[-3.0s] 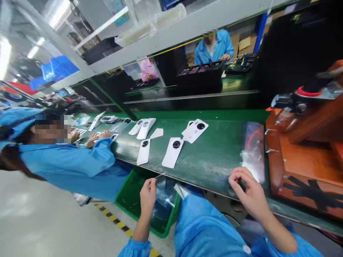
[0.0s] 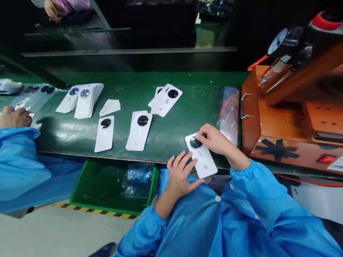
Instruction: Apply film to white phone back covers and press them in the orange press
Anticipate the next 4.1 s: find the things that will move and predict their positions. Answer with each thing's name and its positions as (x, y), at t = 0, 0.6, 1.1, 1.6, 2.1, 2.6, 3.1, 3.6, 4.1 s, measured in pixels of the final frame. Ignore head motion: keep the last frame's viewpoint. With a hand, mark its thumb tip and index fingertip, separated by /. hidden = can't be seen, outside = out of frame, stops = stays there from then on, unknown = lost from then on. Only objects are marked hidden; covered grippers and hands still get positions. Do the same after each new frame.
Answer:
white phone back cover: (201, 156) (201, 155) (201, 155) (201, 155) (205, 168) (207, 172) stops
left hand: (204, 179)/(197, 160) (203, 178)/(197, 161) (204, 178)/(197, 161) (203, 178)/(197, 161) (197, 181)/(201, 174) (197, 164)/(198, 161) (191, 163)/(194, 169) (196, 165)/(197, 169) (194, 165)/(197, 166)
right hand: (197, 136)/(199, 140) (198, 135)/(200, 140) (198, 136)/(199, 139) (202, 135)/(200, 135) (215, 174)/(210, 181) (213, 180)/(208, 174) (211, 185)/(208, 181) (213, 184)/(210, 183) (213, 183)/(209, 180)

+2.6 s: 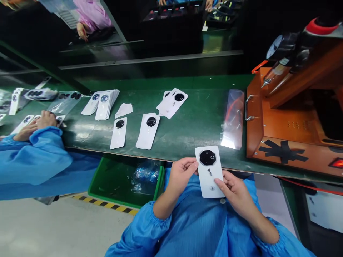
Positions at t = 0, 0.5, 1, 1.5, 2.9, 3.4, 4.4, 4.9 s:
white phone back cover: (210, 172) (208, 174) (209, 175) (210, 174) outside outside (338, 131) (327, 130)
white phone back cover: hidden hidden hidden hidden hidden outside (282, 217) (282, 215)
left hand: (199, 162)/(200, 160) (194, 162)/(197, 167) (198, 163)/(199, 167) (196, 163)/(200, 165) outside outside (262, 195)/(256, 203) (259, 194)/(257, 201)
right hand: (215, 179)/(211, 174) (213, 183)/(211, 181) (215, 183)/(213, 182) (215, 182)/(212, 179) outside outside (342, 136)/(329, 130) (334, 122)/(323, 120)

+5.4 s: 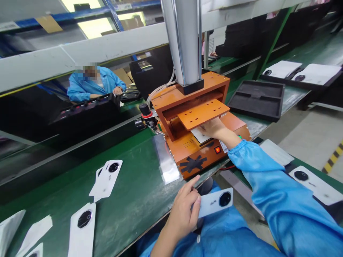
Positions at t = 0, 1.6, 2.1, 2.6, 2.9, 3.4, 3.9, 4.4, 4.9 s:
white phone back cover: (215, 202) (309, 186) (305, 178) hidden hidden hidden hidden hidden hidden
clear plastic film sheet: hidden hidden hidden hidden (166, 165) (144, 185) (146, 183) (148, 182) (142, 182)
left hand: (198, 200)/(201, 207) (220, 218)/(223, 211) (204, 218)/(207, 215) (170, 184)/(172, 179) (167, 165)/(165, 159) (139, 204)/(141, 195) (157, 199)/(155, 193) (159, 200)/(156, 191) (145, 210)/(140, 181)

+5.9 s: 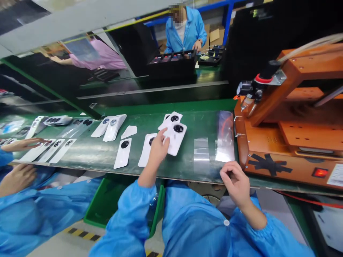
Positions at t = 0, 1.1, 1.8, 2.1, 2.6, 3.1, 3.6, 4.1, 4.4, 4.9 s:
white phone back cover: (317, 150) (317, 150) (317, 150) (317, 150) (317, 150) (317, 150) (317, 150) (317, 150) (316, 144) (316, 135)
white phone back cover: (175, 138) (197, 169) (197, 170) (197, 169) (198, 172) (333, 221) outside outside outside outside
left hand: (168, 139)/(168, 131) (204, 193)/(197, 177) (205, 192)/(197, 177) (204, 191)/(197, 177) (192, 184)/(198, 179) (272, 162)/(270, 154) (309, 160)/(292, 162) (314, 163)/(296, 158) (334, 145)/(318, 140) (342, 117)/(323, 120)
right hand: (222, 172)/(222, 176) (194, 155)/(194, 158) (195, 155)/(195, 157) (195, 156)/(195, 156) (205, 191)/(197, 180) outside outside outside outside outside

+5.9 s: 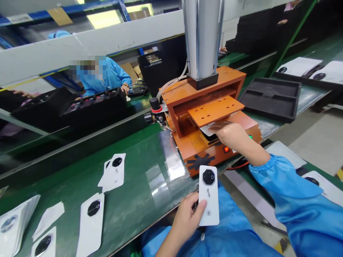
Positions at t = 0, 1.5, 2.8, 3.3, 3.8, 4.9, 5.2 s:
white phone back cover: (208, 196) (214, 180) hidden hidden hidden hidden hidden
white phone back cover: (209, 131) (214, 136) stops
clear plastic film sheet: (158, 184) (158, 184) (158, 184) (155, 178) (150, 175) (154, 173) (154, 173)
left hand: (206, 201)/(208, 207) (209, 189)/(208, 195) (175, 218)/(179, 217) (154, 181)/(152, 174) (150, 181)/(151, 179) (123, 172)/(106, 175) (109, 181)/(103, 176)
right hand: (217, 132)/(208, 132) (253, 159)/(253, 148) unknown

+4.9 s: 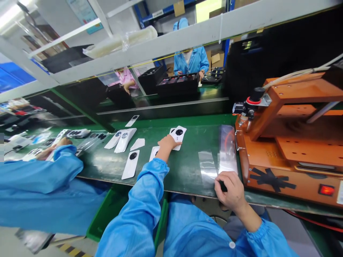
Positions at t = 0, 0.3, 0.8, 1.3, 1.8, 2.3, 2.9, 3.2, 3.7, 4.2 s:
white phone back cover: (177, 138) (177, 139) (202, 183) (203, 184) (203, 184) (204, 184) (204, 184) (204, 184) (203, 186) (254, 210)
left hand: (181, 143)/(171, 139) (175, 145)/(172, 139) (205, 203)/(197, 182) (207, 210)/(203, 192) (208, 209)/(203, 191) (207, 209)/(203, 192) (207, 209)/(202, 192) (207, 208)/(203, 191) (196, 196)/(201, 191) (241, 206)/(247, 205)
right hand: (217, 181)/(215, 180) (219, 180)/(219, 181) (211, 163)/(212, 167) (201, 166)/(201, 170) (202, 167)/(202, 171) (202, 166)/(203, 170) (203, 166)/(203, 170) (203, 167)/(203, 170) (207, 209)/(202, 195) (267, 226)/(256, 212)

